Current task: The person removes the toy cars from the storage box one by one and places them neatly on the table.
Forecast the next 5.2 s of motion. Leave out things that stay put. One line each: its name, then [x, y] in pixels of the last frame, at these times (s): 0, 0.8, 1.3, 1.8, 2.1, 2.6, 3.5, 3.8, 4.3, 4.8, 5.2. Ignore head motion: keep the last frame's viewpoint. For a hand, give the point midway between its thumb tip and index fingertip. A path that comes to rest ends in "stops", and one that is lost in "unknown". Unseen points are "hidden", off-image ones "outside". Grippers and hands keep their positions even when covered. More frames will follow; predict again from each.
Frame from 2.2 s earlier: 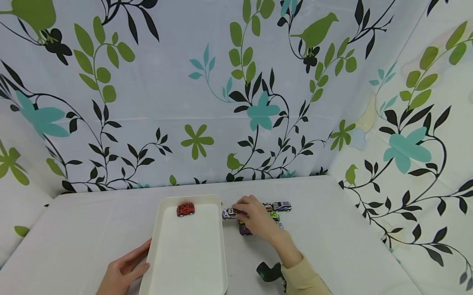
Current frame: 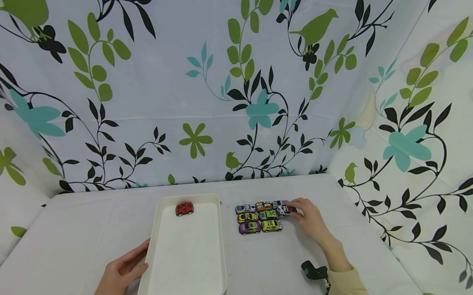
right hand: [284, 208] [286, 212] [285, 212] [286, 212] [286, 211] [273, 207] [219, 201] [199, 205] [179, 207] [179, 208] [183, 212]

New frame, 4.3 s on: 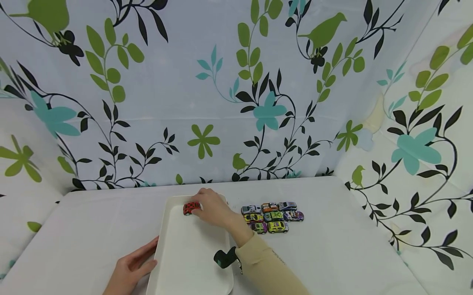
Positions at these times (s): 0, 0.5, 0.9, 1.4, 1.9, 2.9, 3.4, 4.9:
red toy car: [191, 208] [191, 209] [193, 211] [201, 213] [207, 212] [221, 212] [231, 215] [267, 218]
right hand: [187, 206] [186, 208] [191, 211] [197, 213] [204, 212] [216, 211] [227, 214] [263, 218]

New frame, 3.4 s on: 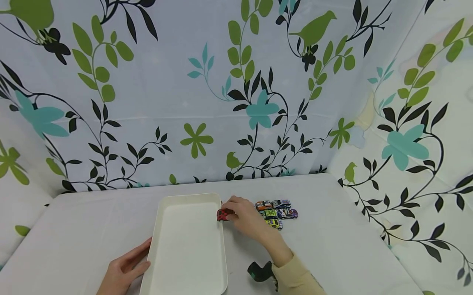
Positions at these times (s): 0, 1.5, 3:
red toy car: [225, 214] [261, 216] [287, 219]
right hand: [220, 213] [257, 216] [285, 218]

